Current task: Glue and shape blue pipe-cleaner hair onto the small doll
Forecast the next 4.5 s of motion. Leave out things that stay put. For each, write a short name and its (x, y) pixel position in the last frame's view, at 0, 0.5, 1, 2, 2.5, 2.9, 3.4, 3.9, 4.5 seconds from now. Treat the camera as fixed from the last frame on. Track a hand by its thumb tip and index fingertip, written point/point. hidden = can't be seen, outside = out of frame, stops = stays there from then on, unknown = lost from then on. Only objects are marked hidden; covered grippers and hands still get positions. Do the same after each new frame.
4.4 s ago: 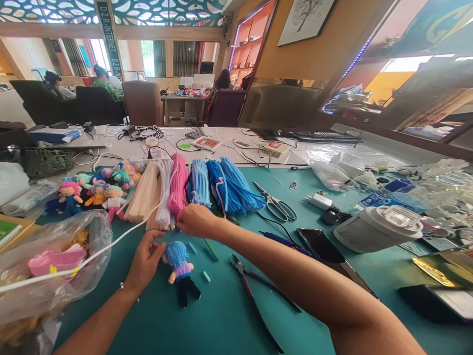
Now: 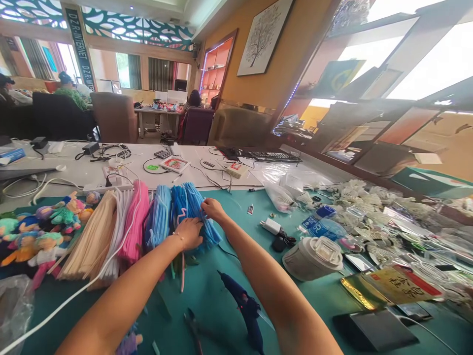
long blue pipe cleaner: (205, 215) (205, 196) (215, 246) outside outside outside (211, 336) (152, 313) (154, 284)
red-handled cutting pliers: (202, 333) (202, 333) (202, 333) (202, 333) (202, 333) (202, 333) (202, 333) (202, 333) outside
right hand: (194, 204)/(196, 204) (196, 181)/(197, 182) (201, 221)/(205, 233) outside outside outside outside outside/(199, 323) outside

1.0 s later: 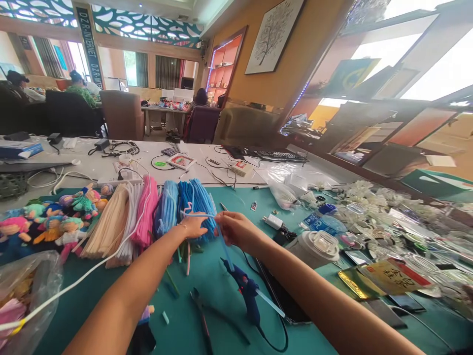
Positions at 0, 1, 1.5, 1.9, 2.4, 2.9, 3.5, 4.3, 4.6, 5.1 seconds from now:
long blue pipe cleaner: (221, 235) outside outside (229, 350) (216, 307) (164, 289) (166, 265) (162, 261) (162, 264) (163, 281)
red-handled cutting pliers: (211, 318) (211, 318) (211, 318) (211, 318) (211, 318) (211, 318) outside outside stops
right hand: (208, 213)/(212, 223) outside outside outside (131, 354)/outside (199, 339)/(204, 304) outside outside outside outside

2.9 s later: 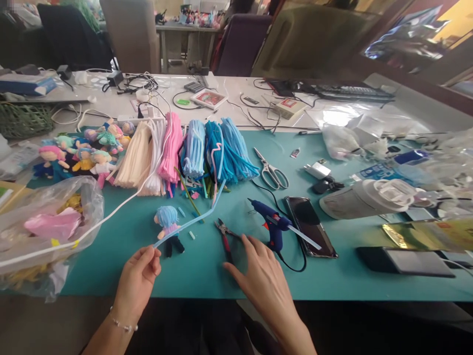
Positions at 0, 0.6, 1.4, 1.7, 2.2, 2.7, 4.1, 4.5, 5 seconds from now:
long blue pipe cleaner: (198, 218) (199, 200) (195, 196) (195, 199) (197, 212) (198, 210) (196, 213) (207, 172) (211, 157)
red-handled cutting pliers: (230, 245) (211, 268) (183, 271) (184, 271) (184, 270) (184, 271) (192, 284) (228, 257) (226, 259)
left hand: (155, 245)/(152, 249) (153, 244)/(152, 246) (158, 250)/(155, 252) (155, 249)/(155, 253) (155, 250)/(155, 251) (151, 251)/(152, 258) (175, 251)/(169, 258) (178, 244)/(173, 254) (204, 179)/(198, 183)
right hand: (227, 256)/(234, 234) (215, 283)/(199, 266) (182, 278)/(178, 280) (183, 278)/(177, 280) (182, 277)/(176, 275) (182, 277)/(175, 270) (205, 297)/(190, 276) (228, 262)/(226, 241) (220, 262)/(223, 240)

